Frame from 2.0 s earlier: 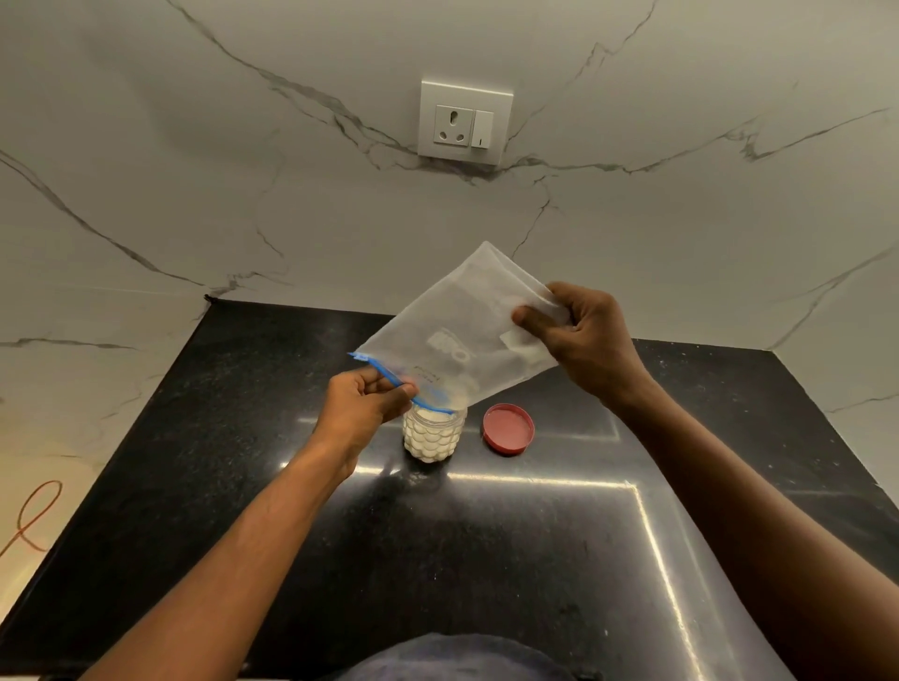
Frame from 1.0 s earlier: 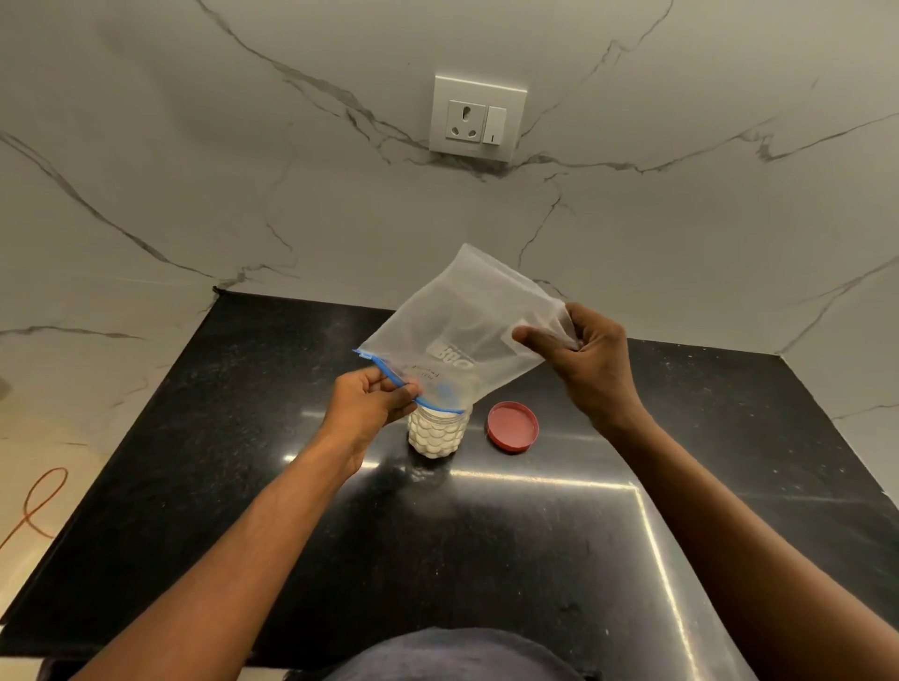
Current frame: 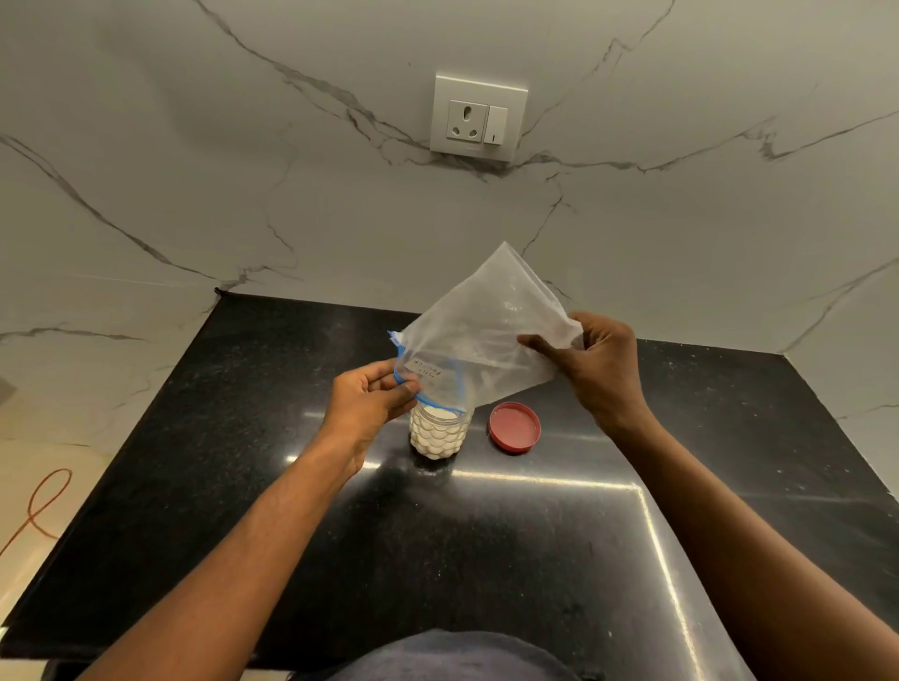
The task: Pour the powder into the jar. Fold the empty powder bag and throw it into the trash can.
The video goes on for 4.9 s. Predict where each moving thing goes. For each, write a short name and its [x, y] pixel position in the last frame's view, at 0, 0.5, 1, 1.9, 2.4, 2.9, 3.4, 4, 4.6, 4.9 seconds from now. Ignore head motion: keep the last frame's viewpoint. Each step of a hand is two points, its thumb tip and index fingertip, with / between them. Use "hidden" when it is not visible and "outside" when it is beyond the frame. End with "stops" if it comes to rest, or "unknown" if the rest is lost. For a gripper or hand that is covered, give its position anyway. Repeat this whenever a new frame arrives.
clear zip bag with blue seal: [485, 331] [475, 345] [472, 333] [456, 361] [467, 319] [492, 299] [495, 359] [465, 389] [397, 435] [401, 408]
left hand: [415, 386]/[415, 365] [421, 385]/[418, 363] [414, 383]/[409, 361] [413, 381]/[401, 346] [418, 382]/[403, 351] [413, 343]/[407, 321] [430, 366]/[434, 349] [419, 405]/[417, 370] [399, 358]/[407, 345] [392, 346]/[384, 307]
right hand: [526, 338]/[541, 339] [517, 319]/[530, 312] [517, 351]/[528, 316] [556, 339]/[549, 328] [553, 317]/[552, 311] [596, 305]/[585, 308] [536, 393]/[512, 393] [509, 453]/[515, 447] [492, 337]/[488, 332] [494, 361]/[485, 346]

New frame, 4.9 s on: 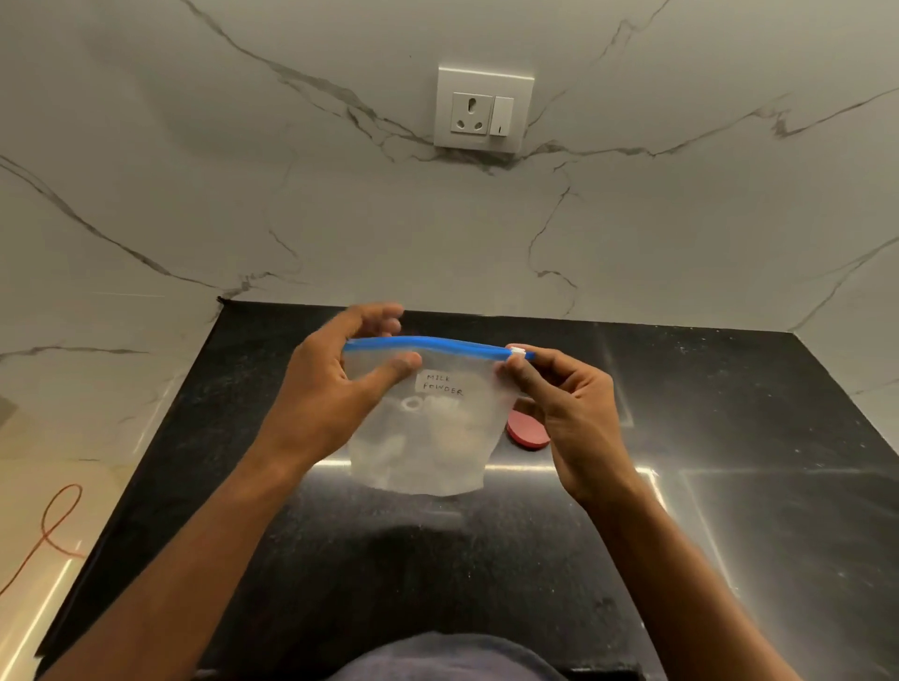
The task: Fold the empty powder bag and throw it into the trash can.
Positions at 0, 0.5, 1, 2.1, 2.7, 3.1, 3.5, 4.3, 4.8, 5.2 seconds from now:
clear zip bag with blue seal: [428, 417] [448, 444] [478, 424] [430, 405] [423, 381] [445, 403] [433, 414] [412, 411] [437, 448] [413, 479]
left hand: [418, 356]/[405, 315] [493, 377]/[497, 343] [434, 364]/[445, 341] [415, 392]/[420, 372] [372, 439]/[385, 395] [389, 437]/[421, 423] [402, 438]/[409, 382] [425, 410]/[439, 383] [437, 430]/[430, 402] [390, 443]/[417, 443]
right hand: [520, 363]/[509, 349] [505, 377]/[493, 366] [546, 347]/[540, 339] [473, 436]/[476, 404] [504, 431]/[485, 415] [460, 437]/[455, 392] [462, 415]/[477, 387] [425, 466]/[418, 393] [437, 436]/[424, 413] [455, 473]/[408, 461]

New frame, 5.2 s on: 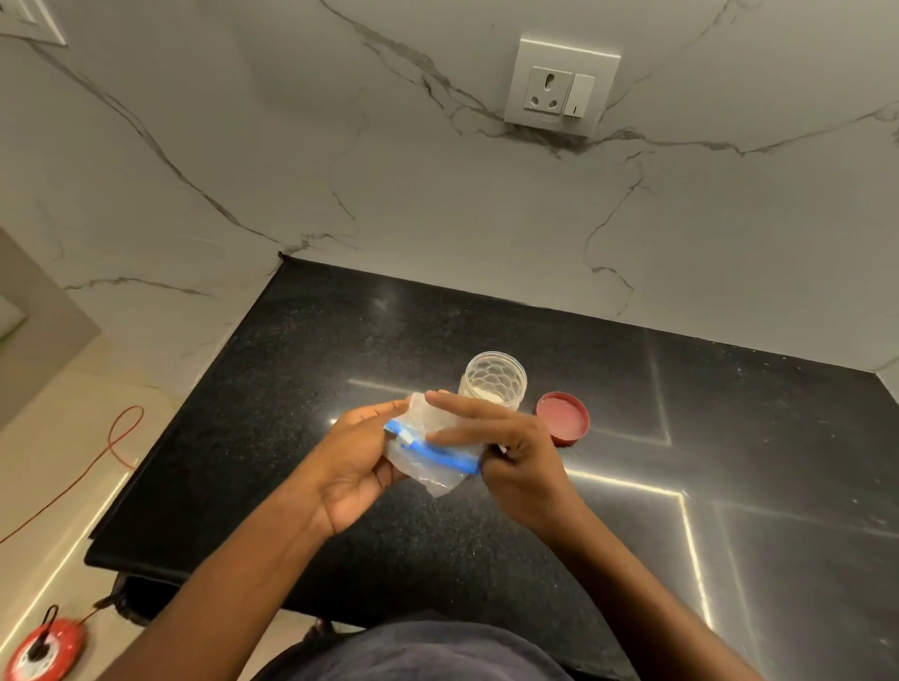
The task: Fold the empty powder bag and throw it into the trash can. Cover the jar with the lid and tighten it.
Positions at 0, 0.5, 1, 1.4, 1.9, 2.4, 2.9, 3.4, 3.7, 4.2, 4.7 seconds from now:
clear zip bag with blue seal: [433, 445] [407, 445] [226, 494] outside [121, 575] [198, 561] [194, 569] [194, 569] [194, 569] [194, 569] hidden
left hand: [416, 408]/[442, 413] [388, 432]/[394, 405] [98, 504]/[91, 491] outside outside [98, 603]/[100, 594] outside outside [75, 572]/[77, 558] [405, 463]/[402, 433] [518, 431]/[476, 355]
right hand: [474, 448]/[431, 427] [439, 450]/[433, 408] [241, 494]/[245, 494] outside [115, 581]/[130, 569] [197, 569]/[205, 567] [74, 604]/[54, 606] outside [189, 537]/[188, 536] [516, 459]/[516, 458] [540, 439]/[533, 393]

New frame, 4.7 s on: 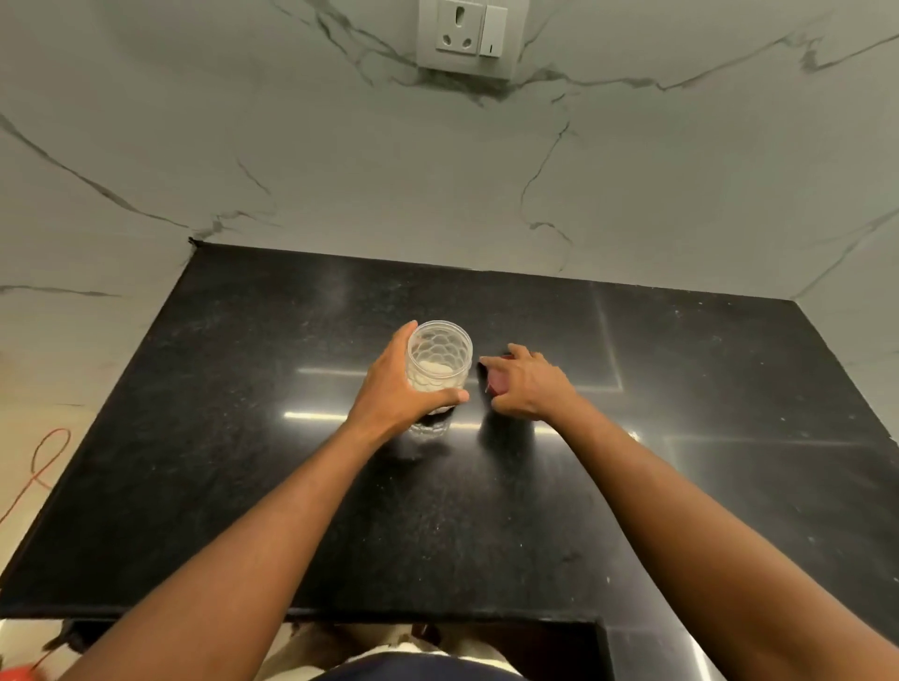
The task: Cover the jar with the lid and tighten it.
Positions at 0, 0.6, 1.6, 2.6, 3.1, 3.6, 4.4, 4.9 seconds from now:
red jar lid: [501, 378] [469, 319] [440, 344] stops
left hand: [468, 398]/[418, 326] [464, 388]/[431, 337] stops
right hand: [494, 404]/[483, 358] [446, 337]/[485, 317] [445, 372]/[429, 311] [400, 345]/[449, 324] [411, 345]/[458, 331] [419, 356]/[433, 320] [416, 358]/[455, 321] [411, 347]/[473, 336]

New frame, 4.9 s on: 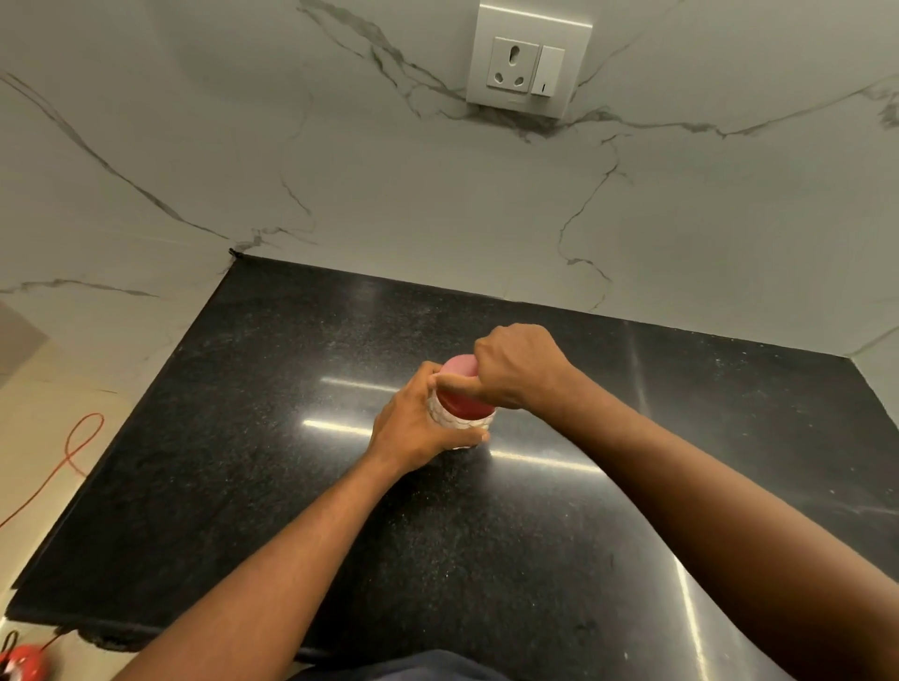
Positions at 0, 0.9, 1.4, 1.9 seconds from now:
clear textured jar: [459, 409] [456, 414] [461, 416] [404, 368]
red jar lid: [466, 386] [465, 389] [466, 385] [407, 332]
left hand: [490, 435]/[456, 374] [492, 438]/[457, 373] [485, 440]/[454, 372] [412, 381]/[399, 320]
right hand: [436, 384]/[500, 376] [475, 413]/[434, 355] [459, 434]/[472, 342] [397, 371]/[431, 326]

